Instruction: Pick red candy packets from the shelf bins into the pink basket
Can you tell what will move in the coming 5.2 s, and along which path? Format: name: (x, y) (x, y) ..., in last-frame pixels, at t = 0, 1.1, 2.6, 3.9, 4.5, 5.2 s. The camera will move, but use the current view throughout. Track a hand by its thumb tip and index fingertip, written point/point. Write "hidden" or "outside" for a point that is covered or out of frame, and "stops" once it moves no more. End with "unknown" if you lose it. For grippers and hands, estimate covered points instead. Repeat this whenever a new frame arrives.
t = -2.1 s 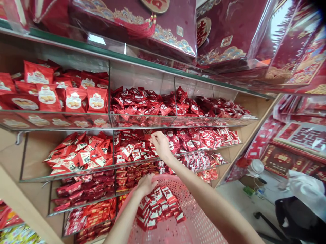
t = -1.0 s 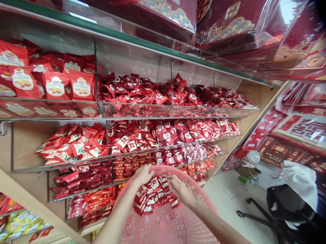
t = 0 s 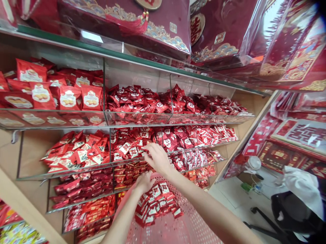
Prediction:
pink plastic basket: (166, 219) (164, 218) (169, 226) (167, 224) (167, 220) (168, 220)
red and white candy packet: hidden (137, 143) (163, 185) hidden hidden hidden
right hand: (146, 154)/(143, 149) (136, 148)/(138, 138) (168, 185)/(168, 189) (155, 197)/(152, 192) (156, 146)/(154, 147) (159, 145)/(158, 149)

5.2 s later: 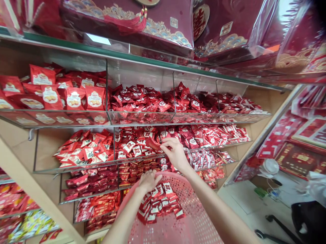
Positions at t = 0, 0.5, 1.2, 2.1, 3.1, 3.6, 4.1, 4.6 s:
red and white candy packet: (153, 144) (167, 173) (162, 186) hidden hidden hidden hidden hidden
red and white candy packet: hidden hidden hidden hidden (132, 142) (129, 148) (138, 148) (170, 179)
right hand: (161, 145)/(160, 148) (175, 173)/(173, 174) (166, 194)/(162, 193) (146, 154)/(142, 150) (133, 142)/(134, 137) (130, 149)/(131, 142) (140, 154)/(140, 146) (174, 180)/(175, 178)

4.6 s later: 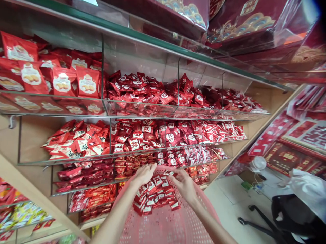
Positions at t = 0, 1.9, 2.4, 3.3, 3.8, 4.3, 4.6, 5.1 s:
pink plastic basket: (165, 214) (162, 199) (161, 195) (161, 196) (163, 213) (163, 223) stops
red and white candy packet: hidden hidden (154, 136) (162, 142) (173, 166) (173, 181) (172, 184) (171, 187)
right hand: (171, 175)/(172, 173) (166, 179)/(171, 172) (152, 140)/(154, 140) (168, 157)/(163, 148) (178, 167)/(178, 170) (179, 178)/(178, 181) (178, 181)/(176, 181) (177, 185)/(179, 182)

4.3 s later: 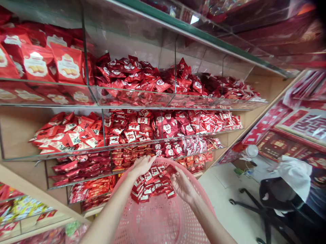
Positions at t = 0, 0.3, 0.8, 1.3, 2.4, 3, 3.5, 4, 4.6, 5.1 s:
pink plastic basket: (160, 209) (161, 208) (161, 208) (162, 208) (164, 206) (164, 204) (162, 200) (161, 196) (161, 198) (161, 202)
red and white candy packet: hidden hidden hidden hidden hidden hidden hidden (142, 127) (152, 131) (164, 152)
right hand: (175, 168)/(175, 170) (174, 170)/(173, 170) (174, 174)/(175, 172) (169, 173)/(165, 171) (140, 175)/(139, 172) (139, 183)/(138, 178) (140, 173)/(143, 175) (142, 131)/(146, 125) (160, 128)/(160, 131) (172, 149)/(173, 153)

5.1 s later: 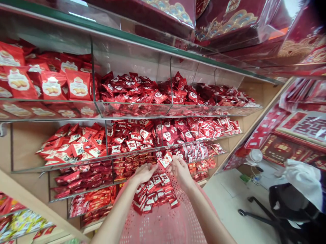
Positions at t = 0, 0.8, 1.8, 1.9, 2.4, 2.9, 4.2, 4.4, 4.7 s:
red and white candy packet: (166, 160) (161, 174) hidden hidden hidden hidden hidden hidden hidden
red and white candy packet: hidden hidden (145, 134) (145, 134) (145, 135) (145, 135) (159, 178) hidden hidden
right hand: (173, 156)/(174, 160) (162, 175)/(162, 170) (153, 179)/(152, 173) (156, 176)/(154, 172) (149, 136)/(149, 133) (148, 135)/(147, 131) (160, 176)/(161, 176) (163, 173)/(162, 173) (154, 153)/(151, 153)

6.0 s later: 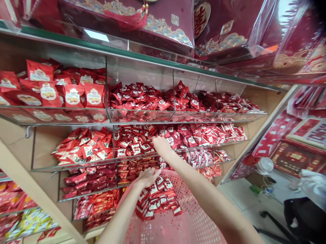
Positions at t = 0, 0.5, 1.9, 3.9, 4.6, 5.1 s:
red and white candy packet: (152, 141) (164, 162) hidden hidden hidden hidden
red and white candy packet: hidden hidden hidden (156, 157) (180, 172) (175, 173)
left hand: (161, 169)/(157, 174) (161, 170)/(158, 174) (161, 168)/(157, 171) (159, 172)/(159, 172) (161, 170)/(157, 172) (166, 178)/(156, 173)
right hand: (155, 143)/(152, 142) (173, 164)/(167, 160) (139, 198)/(138, 195) (160, 156)/(153, 157) (176, 173)/(181, 171) (177, 173)/(179, 168)

